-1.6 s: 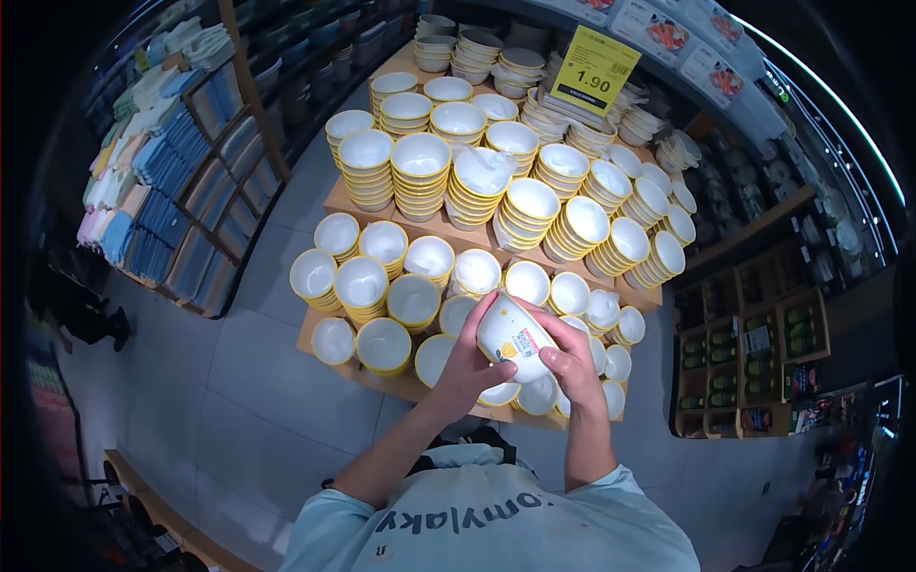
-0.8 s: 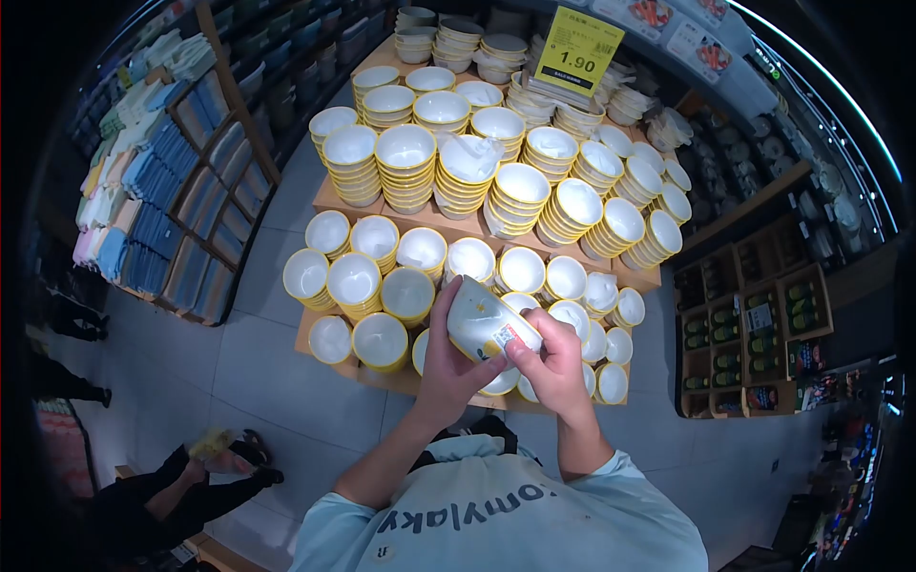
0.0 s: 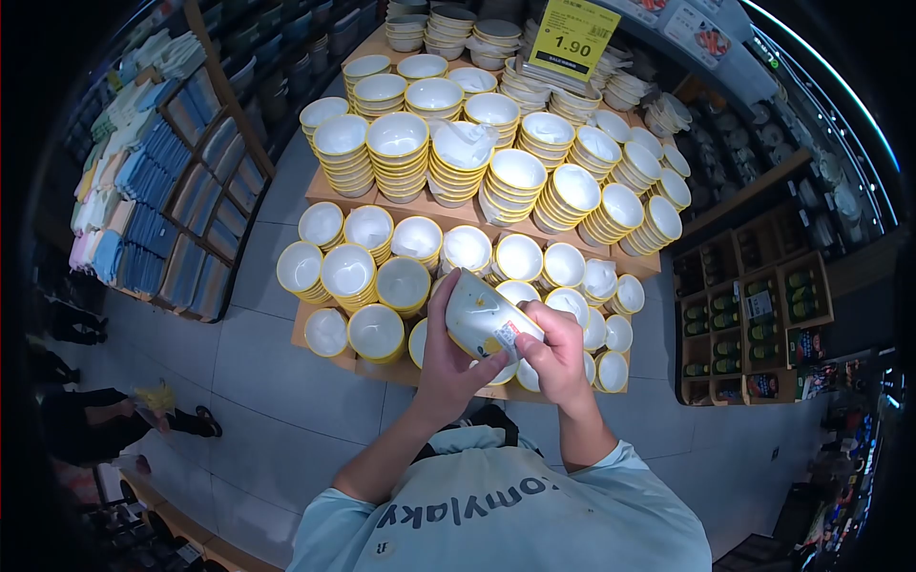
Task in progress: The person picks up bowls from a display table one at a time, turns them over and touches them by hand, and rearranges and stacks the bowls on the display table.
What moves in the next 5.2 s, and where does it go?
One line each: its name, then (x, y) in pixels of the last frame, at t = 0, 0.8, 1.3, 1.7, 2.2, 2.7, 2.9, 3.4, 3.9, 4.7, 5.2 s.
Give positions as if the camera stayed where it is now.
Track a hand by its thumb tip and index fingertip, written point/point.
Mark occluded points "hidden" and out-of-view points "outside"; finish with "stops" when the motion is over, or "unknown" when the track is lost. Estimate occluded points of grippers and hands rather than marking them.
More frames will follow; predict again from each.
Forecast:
white bowl with yellow rim: (490, 317) (530, 326) (655, 344) (692, 361) (680, 371) (703, 324) (707, 308) (694, 303) (676, 210) (659, 214) (655, 215)
left hand: (508, 356)/(455, 271) (556, 361)/(500, 284) (681, 360)/(653, 323) (708, 371)/(684, 343) (699, 388)/(673, 355) (723, 338)/(699, 303) (728, 321)/(703, 291) (715, 320)/(689, 301) (691, 327)/(676, 314) (686, 311)/(671, 304) (681, 313)/(667, 305)
right hand: (516, 342)/(525, 342) (565, 343)/(568, 348) (693, 369)/(688, 364) (723, 393)/(714, 336) (705, 412)/(697, 343) (718, 358)/(722, 300) (726, 338)/(727, 285) (716, 329)/(713, 286) (690, 236)/(695, 206) (675, 239)/(679, 208) (672, 241)/(675, 208)

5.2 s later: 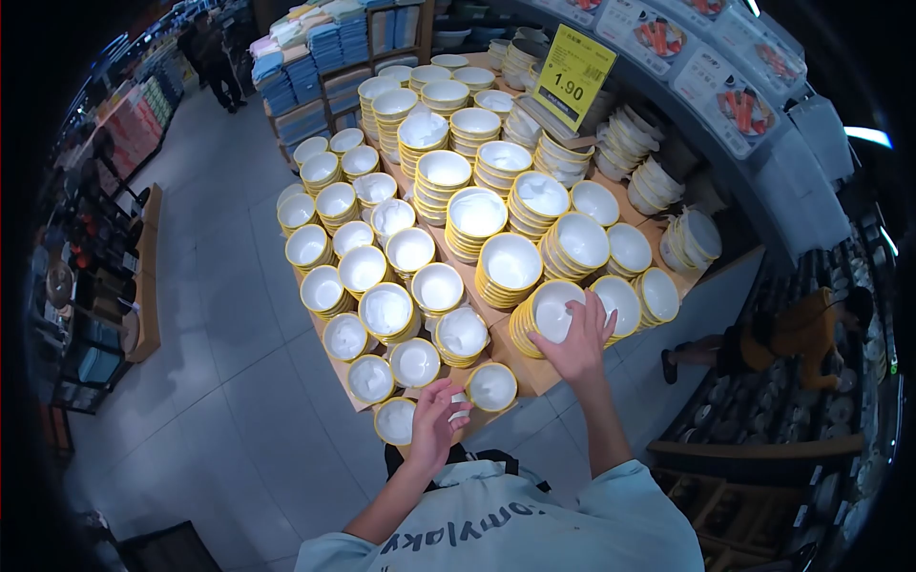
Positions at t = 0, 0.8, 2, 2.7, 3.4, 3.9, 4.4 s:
left hand: (444, 396)/(449, 382) (434, 392)/(435, 385) (420, 431)/(408, 417) (418, 422)/(410, 409) (423, 417)/(414, 403) (433, 410)/(423, 395) (448, 386)/(437, 371)
right hand: (534, 338)/(571, 306) (532, 339)/(571, 298) (464, 348)/(458, 367) (467, 350)/(465, 359) (469, 348)/(468, 360) (474, 340)/(475, 357) (475, 347)/(476, 356)

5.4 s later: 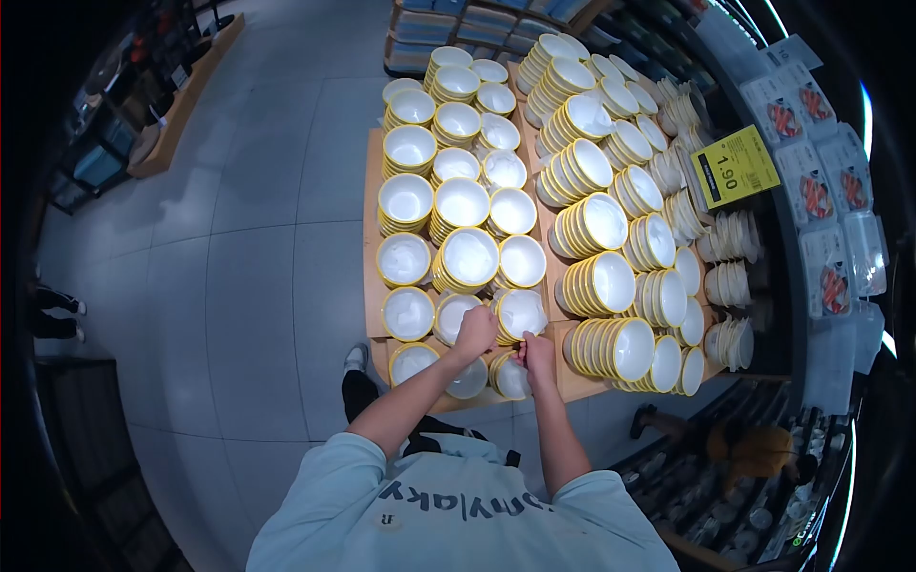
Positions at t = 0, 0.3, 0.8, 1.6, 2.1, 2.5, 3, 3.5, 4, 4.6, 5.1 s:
left hand: (493, 315)/(494, 325) (492, 313)/(492, 323) (493, 314)/(492, 324) (443, 344)/(443, 350) (395, 330)/(395, 333) (380, 372)/(397, 368) (312, 238)/(309, 232) (269, 109)/(270, 107) (342, 57)/(341, 58) (427, 67)/(463, 60) (389, 56)/(390, 57)
right hand: (525, 331)/(522, 343) (525, 331)/(522, 343) (526, 330)/(523, 342) (509, 332)/(524, 334) (449, 354)/(443, 363) (426, 386)/(426, 384) (362, 270)/(362, 268) (320, 91)/(319, 87) (413, 29)/(412, 33) (420, 78)/(424, 75) (391, 57)/(396, 53)

